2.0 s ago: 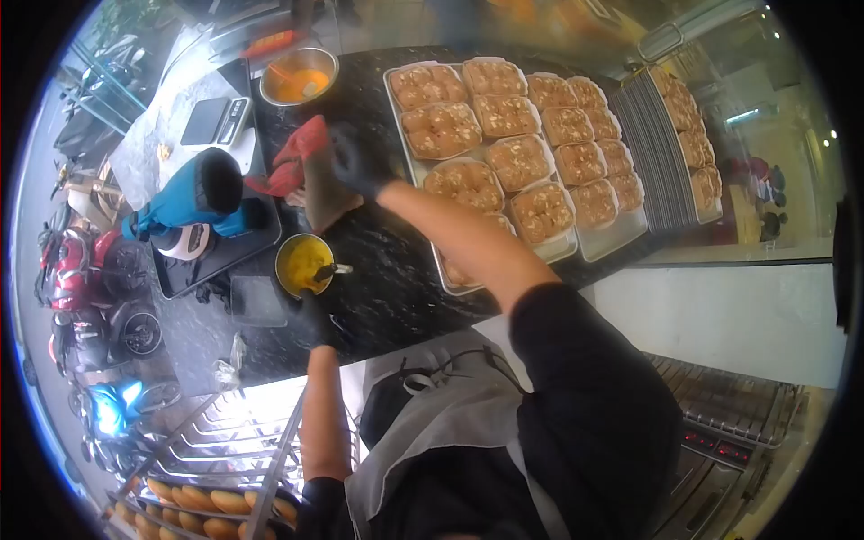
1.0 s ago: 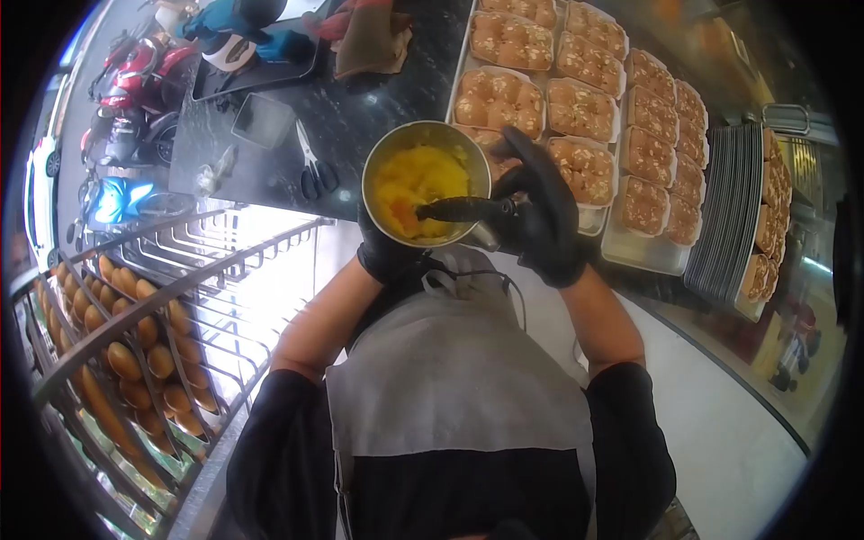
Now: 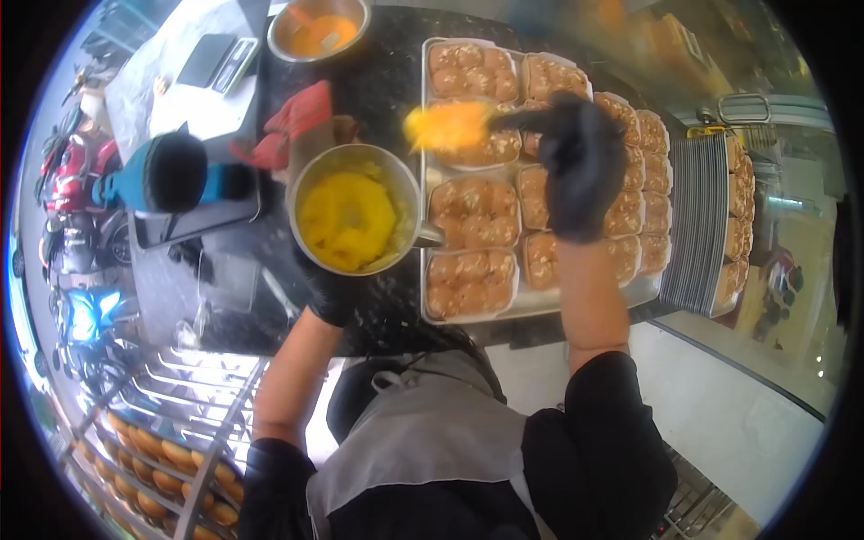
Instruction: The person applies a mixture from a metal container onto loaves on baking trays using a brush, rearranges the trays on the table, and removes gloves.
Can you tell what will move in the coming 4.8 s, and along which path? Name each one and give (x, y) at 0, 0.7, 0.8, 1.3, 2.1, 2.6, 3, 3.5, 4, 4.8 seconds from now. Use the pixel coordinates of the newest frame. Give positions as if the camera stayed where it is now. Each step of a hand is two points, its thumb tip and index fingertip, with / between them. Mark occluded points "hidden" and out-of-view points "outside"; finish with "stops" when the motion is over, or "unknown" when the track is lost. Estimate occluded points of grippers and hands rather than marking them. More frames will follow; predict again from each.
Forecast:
metal mug with yellow mixture: (356, 211) (278, 230) (287, 224) (300, 227) (327, 217) (332, 226) (318, 241) (317, 246) (337, 236) (407, 184)
orange pastry brush with black handle: (483, 124) (477, 32) (457, 37) (474, 49) (503, 71) (456, 74) (464, 81) (514, 55) (512, 73) (501, 123)
left hand: (318, 230)/(332, 189) (343, 225)/(336, 200) (349, 219)/(344, 195) (358, 216)/(352, 199) (370, 204)/(357, 198) (341, 207)/(330, 191) (307, 220)/(301, 196) (287, 223)/(295, 191) (290, 211)/(317, 179) (349, 166)/(387, 152)
right hand: (580, 106)/(547, 106) (535, 15)/(525, 27) (535, 15)/(526, 26) (477, 57)/(477, 54) (504, 83)/(503, 70) (456, 96)/(452, 83) (472, 82)/(469, 74) (524, 61)/(521, 55) (546, 67)/(537, 65) (518, 132)/(506, 128)

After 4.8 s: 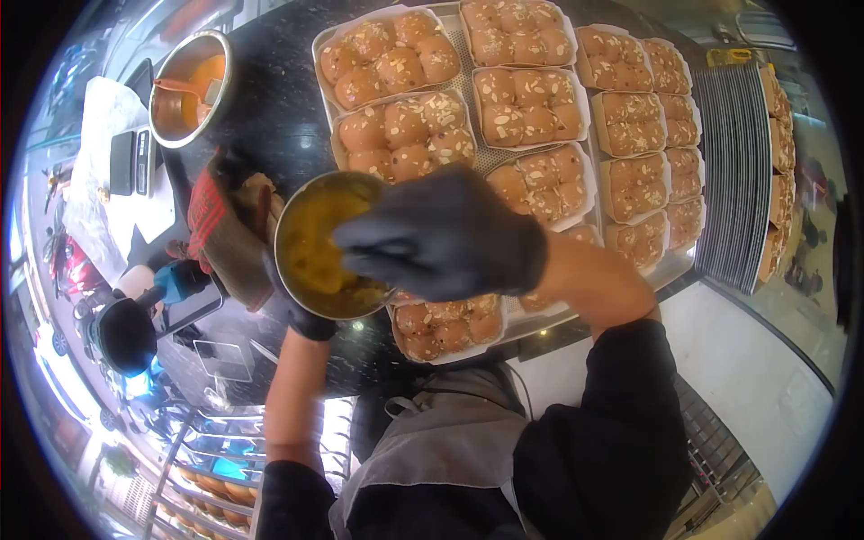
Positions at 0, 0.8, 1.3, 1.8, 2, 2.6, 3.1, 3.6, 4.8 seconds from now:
metal mug with yellow mixture: (336, 246) (264, 288) (272, 318) (370, 331) (365, 321) (243, 355) (246, 348) (238, 328) (260, 319)
orange pastry brush with black handle: (340, 240) (464, 45) (488, 60) (369, 394) (361, 379) (348, 124) (359, 197) (407, 194) (411, 141)
left hand: (264, 254)/(301, 215) (297, 277)/(305, 257) (300, 307)/(299, 278) (335, 347)/(351, 318) (309, 324)/(334, 294) (233, 360)/(232, 322) (262, 318)/(273, 301) (252, 315)/(276, 295) (265, 320)/(286, 294)
right hand: (374, 247)/(360, 235) (501, 23)/(484, 17) (540, 39)/(519, 37) (384, 401)/(376, 389) (409, 371)/(391, 353) (368, 143)/(360, 132) (375, 197)/(371, 190) (417, 201)/(409, 184) (424, 169)/(413, 156)

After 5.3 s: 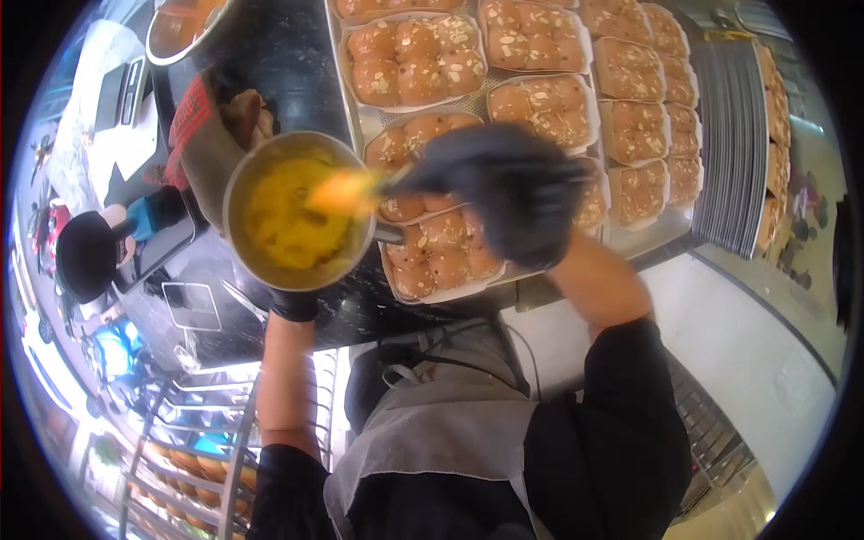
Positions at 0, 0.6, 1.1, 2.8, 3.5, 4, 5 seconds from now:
metal mug with yellow mixture: (298, 211) (286, 280) (276, 321) (396, 311) (272, 342) stops
orange pastry brush with black handle: (381, 188) outside (492, 63) (446, 373) (413, 166) (446, 144) (523, 160)
left hand: (249, 232)/(278, 189) (324, 265)/(324, 251) (341, 262)/(332, 251) (386, 354)/(357, 292) (313, 347)/(288, 314) (276, 346)/(280, 315) (311, 349)/(285, 314)
right hand: (426, 188)/(417, 165) outside (506, 72)/(497, 59) (467, 375)/(456, 377) (437, 135)/(431, 125) (447, 140)/(442, 125) (526, 153)/(528, 144)

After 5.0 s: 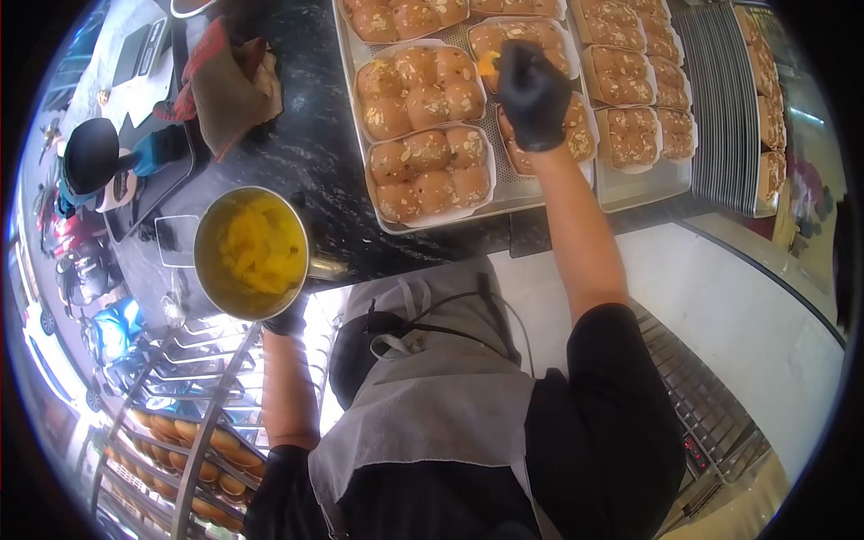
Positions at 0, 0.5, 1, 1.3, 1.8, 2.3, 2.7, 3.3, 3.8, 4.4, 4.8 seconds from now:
metal mug with yellow mixture: (252, 254) (250, 254) (252, 255) (262, 249) (277, 243) (283, 238) (295, 249) (311, 231) (366, 243) (243, 277) (250, 281)
orange pastry brush with black handle: (495, 63) (392, 113) (431, 111) (428, 140) (479, 128) (508, 113) (479, 119) (502, 131) (420, 274) (410, 167) (411, 169)
left hand: (286, 263)/(265, 228) (289, 273)/(283, 221) (274, 269)/(275, 228) (320, 263)/(285, 226) (307, 252)/(300, 216) (312, 253)/(309, 214) (327, 260)/(324, 214) (336, 250)/(333, 209) (311, 239)/(349, 217) (285, 285)/(281, 248) (278, 285)/(273, 254)
right hand: (497, 56)/(499, 50) (396, 126)/(390, 118) (468, 88)/(464, 84) (439, 159)/(428, 153) (477, 164)/(472, 152) (544, 101)/(530, 106) (475, 152)/(470, 136) (505, 154)/(505, 139) (416, 306)/(415, 285) (439, 139)/(435, 138) (432, 149)/(432, 146)

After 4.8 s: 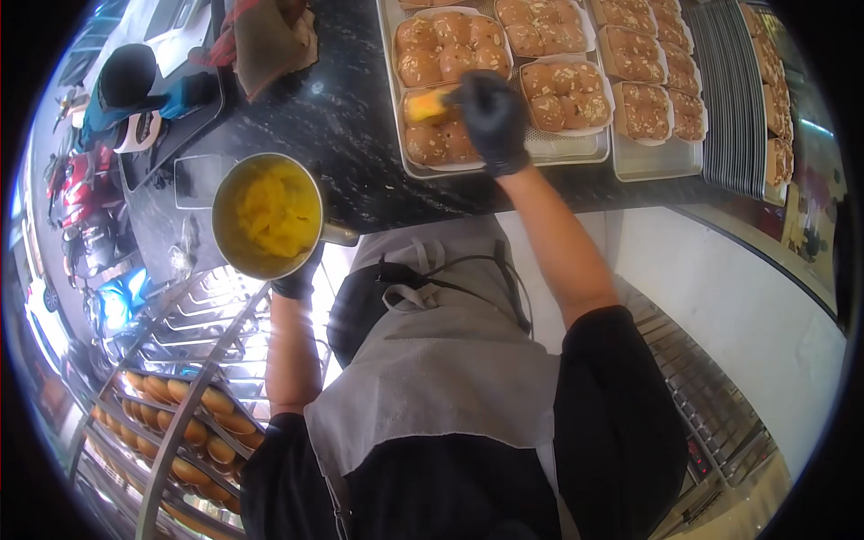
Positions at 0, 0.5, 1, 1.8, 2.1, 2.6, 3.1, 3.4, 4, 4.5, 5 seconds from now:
metal mug with yellow mixture: (267, 216) (277, 188) (283, 176) (294, 176) (304, 177) (334, 168) (347, 159) (331, 158) (423, 175) (545, 81) (384, 58)
orange pastry brush with black handle: (444, 100) (508, 109) (511, 140) (527, 128) (533, 139) (505, 113) (498, 102) (505, 110) (552, 179) (687, 47) outside
left hand: (296, 221)/(293, 192) (280, 197)/(316, 164) (268, 174)/(326, 144) (278, 176)/(342, 148) (310, 172)/(357, 150) (352, 169)/(382, 143) (363, 157)/(403, 136) (348, 158)/(380, 134) (356, 150)/(405, 135) (512, 63)/(535, 55) (411, 25)/(426, 21)
right hand: (466, 82)/(464, 82) (497, 117)/(497, 112) (496, 153)/(498, 143) (510, 146)/(512, 133) (516, 181)/(517, 160) (540, 111)/(529, 105) (487, 149)/(482, 128) (510, 128)/(511, 115) (568, 205)/(573, 177) (727, 52)/(709, 44) outside

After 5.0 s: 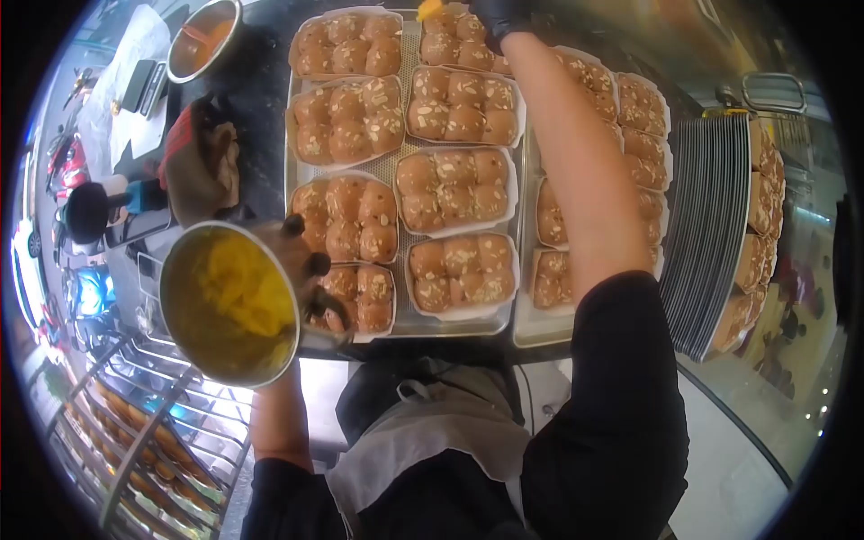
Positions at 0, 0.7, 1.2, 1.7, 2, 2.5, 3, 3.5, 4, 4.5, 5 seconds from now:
metal mug with yellow mixture: (236, 301) (236, 243) (250, 232) (249, 239) (256, 233) (263, 233) (263, 237) (266, 241) (244, 252) (235, 264) (244, 259)
orange pastry brush with black handle: (437, 5) (469, 3) (461, 10) (452, 17) (507, 27) (507, 27) (536, 32) (481, 24) (438, 47) (456, 67) (523, 48)
left hand: (264, 253)/(287, 233) (306, 228)/(299, 223) (321, 212)/(312, 219) (328, 202)/(320, 207) (328, 220)/(320, 224) (341, 221)/(332, 224) (346, 218)/(337, 219) (349, 221)/(340, 220) (319, 236)/(310, 233) (303, 247)/(296, 245) (317, 244)/(311, 241)
right hand: outside outside outside outside outside/(527, 3) outside/(544, 1) (539, 9)/(538, 21) (480, 26)/(490, 30) (426, 73)/(427, 67) (472, 87)/(463, 73) (536, 51)/(531, 51)

